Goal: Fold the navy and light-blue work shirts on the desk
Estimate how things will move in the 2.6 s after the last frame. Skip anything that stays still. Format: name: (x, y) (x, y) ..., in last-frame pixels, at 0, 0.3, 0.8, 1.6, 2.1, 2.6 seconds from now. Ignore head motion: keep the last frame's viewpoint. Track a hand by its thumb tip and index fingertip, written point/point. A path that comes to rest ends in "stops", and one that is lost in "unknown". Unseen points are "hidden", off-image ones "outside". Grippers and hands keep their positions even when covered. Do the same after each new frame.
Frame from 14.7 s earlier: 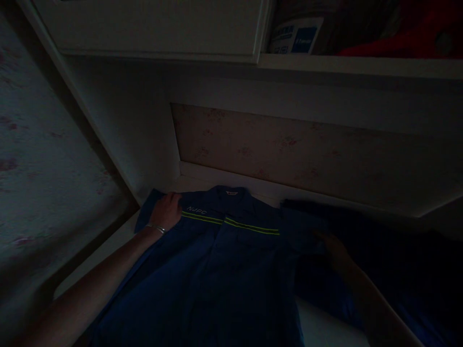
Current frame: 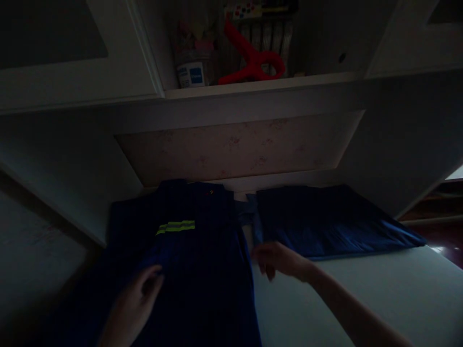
navy work shirt with long reflective stripe: (333, 222) (329, 219) (335, 220) (423, 318) (340, 305) (173, 253)
right hand: (255, 256)/(250, 261) (259, 205)/(264, 205) (305, 226)/(305, 235) outside (436, 277)/(434, 284) (273, 126)/(268, 133)

